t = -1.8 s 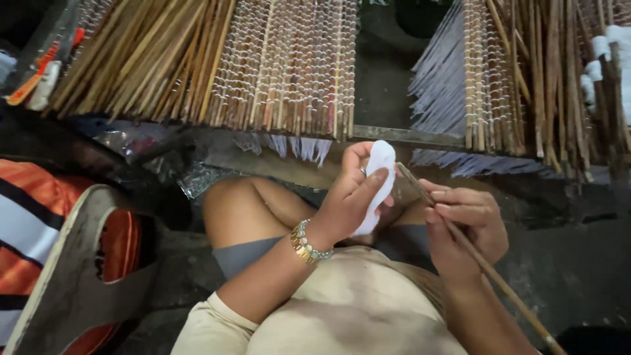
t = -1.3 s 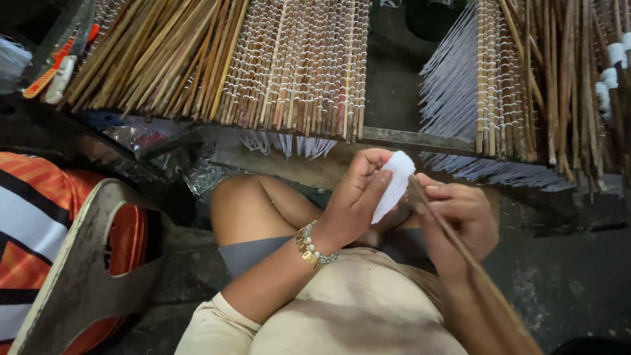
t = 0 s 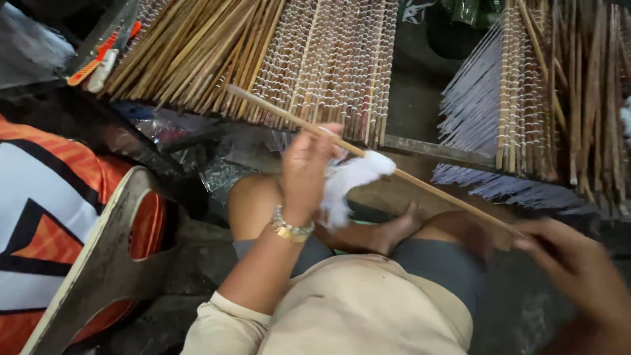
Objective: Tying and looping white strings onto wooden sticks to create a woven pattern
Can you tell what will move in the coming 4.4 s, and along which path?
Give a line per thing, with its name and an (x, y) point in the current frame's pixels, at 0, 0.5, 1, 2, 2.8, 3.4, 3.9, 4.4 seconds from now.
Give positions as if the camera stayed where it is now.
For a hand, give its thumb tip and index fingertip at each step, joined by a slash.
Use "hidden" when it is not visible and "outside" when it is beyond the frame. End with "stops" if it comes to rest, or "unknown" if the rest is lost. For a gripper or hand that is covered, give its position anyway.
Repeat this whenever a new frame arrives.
long wooden stick: (402, 175) (433, 193) (457, 189) (457, 201) (434, 180) (430, 179) (427, 181) (433, 176)
bundle of white strings: (347, 179) (408, 211) (419, 202) (413, 210) (418, 214) (420, 211) (422, 209) (426, 210)
left hand: (330, 135)/(339, 128) (384, 172)/(387, 163) (336, 144)/(337, 143) (356, 152)/(378, 158) (383, 168)/(401, 170) (400, 181)/(411, 182) (407, 187)/(417, 196) (371, 173)/(372, 164)
right hand: (519, 246)/(511, 233) (452, 203)/(443, 179) (488, 204)/(480, 199) (443, 202)/(438, 188) (461, 192)/(468, 199) (446, 190)/(461, 194) (443, 188)/(460, 197) (463, 195)/(448, 170)

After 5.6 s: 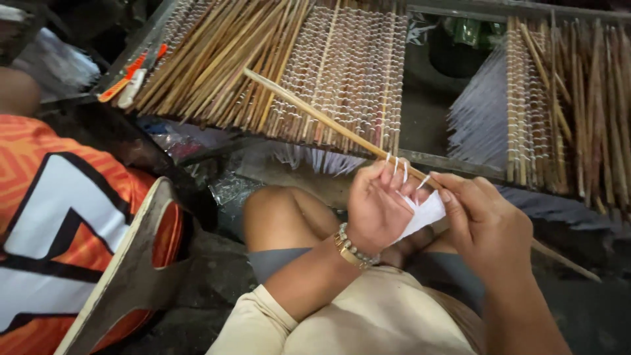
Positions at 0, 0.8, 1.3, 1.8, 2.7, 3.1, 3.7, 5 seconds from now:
long wooden stick: (422, 177) (461, 181) (469, 172) (511, 104) (395, 154) (395, 148) (385, 143) (404, 144)
bundle of white strings: (424, 213) (456, 226) (468, 212) (538, 217) (454, 218) (453, 217) (454, 212) (444, 221)
left hand: (388, 167)/(385, 183) (331, 140)/(338, 146) (336, 138)/(340, 146) (348, 210)/(341, 223) (448, 193)/(463, 196) (424, 175)/(443, 184) (448, 188)/(458, 193) (408, 163)/(405, 158)
right hand: (448, 192)/(436, 177) (502, 198)/(500, 194) (516, 194)/(515, 186) (563, 178)/(574, 164) (501, 198)/(491, 189) (485, 196)/(495, 199) (497, 194)/(483, 191) (493, 194)/(491, 189)

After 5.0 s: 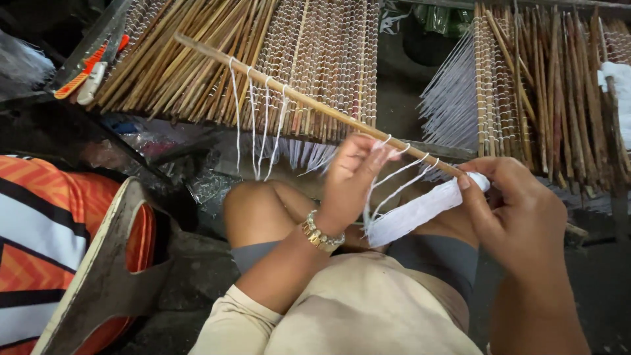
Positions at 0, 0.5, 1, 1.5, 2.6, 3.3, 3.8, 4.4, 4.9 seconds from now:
long wooden stick: (380, 135) (392, 139) (427, 111) (415, 109) (328, 108) (313, 114) (307, 97) (321, 113) (311, 101)
bundle of white strings: (422, 210) (421, 205) (477, 192) (474, 192) (439, 195) (428, 207) (441, 194) (435, 200) (427, 204)
left hand: (384, 155)/(381, 150) (315, 120)/(326, 129) (314, 137)/(327, 161) (407, 170)/(418, 164) (433, 187)/(421, 175) (424, 178)/(412, 188) (434, 186)/(437, 182) (367, 149)/(376, 153) (379, 155)/(384, 161)
right hand: (466, 180)/(465, 176) (468, 178)/(469, 175) (505, 163)/(507, 160) (515, 175)/(507, 164) (473, 179)/(469, 170) (457, 181)/(471, 182) (479, 174)/(466, 172) (476, 180)/(484, 175) (466, 177)/(482, 185)

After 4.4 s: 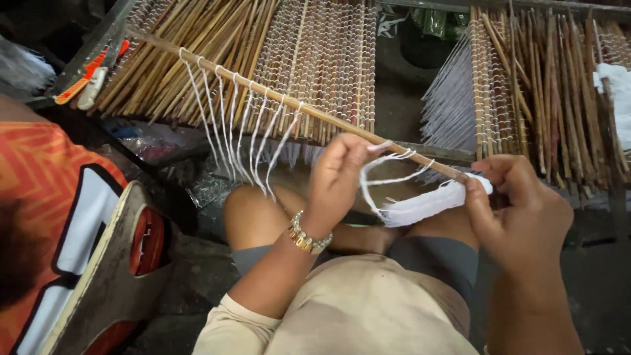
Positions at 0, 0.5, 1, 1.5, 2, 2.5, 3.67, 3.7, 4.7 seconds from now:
long wooden stick: (320, 115) (311, 104) (336, 108) (386, 77) (337, 98) (310, 91) (291, 85) (291, 89) (283, 90)
bundle of white strings: (434, 201) (426, 206) (426, 204) (478, 203) (459, 195) (442, 200) (438, 205) (436, 206) (433, 223)
left hand: (366, 151)/(375, 155) (378, 156)/(383, 162) (319, 121)/(328, 130) (326, 153)/(334, 178) (414, 188)/(421, 182) (437, 197)/(439, 189) (436, 188)/(440, 186) (436, 187)/(439, 187) (430, 182)/(432, 184)
right hand: (474, 181)/(482, 176) (465, 178)/(480, 186) (471, 174)/(480, 175) (531, 159)/(539, 154) (504, 179)/(500, 167) (468, 189)/(466, 179) (452, 187)/(462, 182) (453, 185)/(464, 184) (454, 185)/(479, 194)

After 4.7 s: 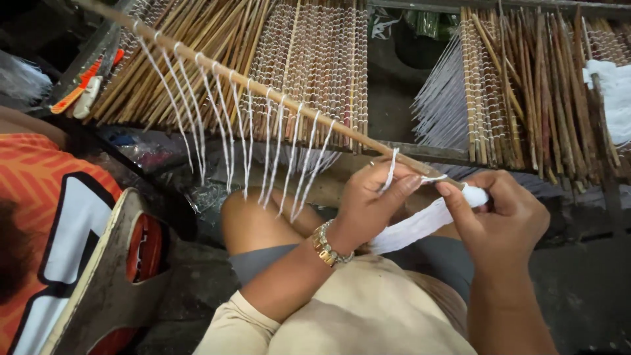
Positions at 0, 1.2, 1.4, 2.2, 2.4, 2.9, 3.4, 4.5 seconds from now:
long wooden stick: (271, 95) (261, 86) (273, 93) (344, 59) (304, 72) (269, 80) (273, 77) (271, 73)
bundle of white strings: (424, 222) (417, 212) (414, 206) (455, 192) (448, 178) (424, 207) (423, 200) (427, 200)
left hand: (417, 181)/(420, 183) (382, 157)/(390, 178) (341, 139)/(347, 156) (357, 211)/(352, 218) (419, 194)/(421, 185) (429, 182)/(430, 178) (414, 170)/(423, 174) (413, 169)/(416, 164)
right hand: (442, 183)/(467, 191) (451, 181)/(443, 168) (448, 179)/(445, 174) (516, 144)/(508, 133) (499, 155)/(476, 149) (455, 174)/(452, 167) (458, 173)/(455, 165) (455, 174)/(448, 167)

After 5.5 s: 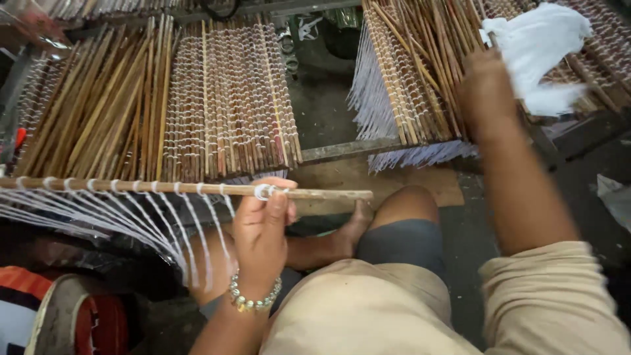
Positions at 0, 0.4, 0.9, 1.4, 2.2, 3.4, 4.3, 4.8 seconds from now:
long wooden stick: (153, 186) (142, 157) (135, 126) (133, 129) (156, 116) hidden (308, 64) (298, 88)
bundle of white strings: (542, 97) (484, 91) stops
left hand: (277, 194)/(291, 188) (318, 180)/(332, 173) (334, 190)/(342, 183) (323, 172)/(334, 185) (311, 160)/(318, 183) (321, 225)/(323, 232) (322, 228)/(324, 230) (321, 230)/(323, 233)
right hand: (481, 73)/(473, 67) (384, 175)/(372, 169) (359, 173)/(364, 162) (378, 168)/(364, 161) (379, 169)/(373, 158) outside (358, 131)/(351, 117) (319, 132)/(316, 126)

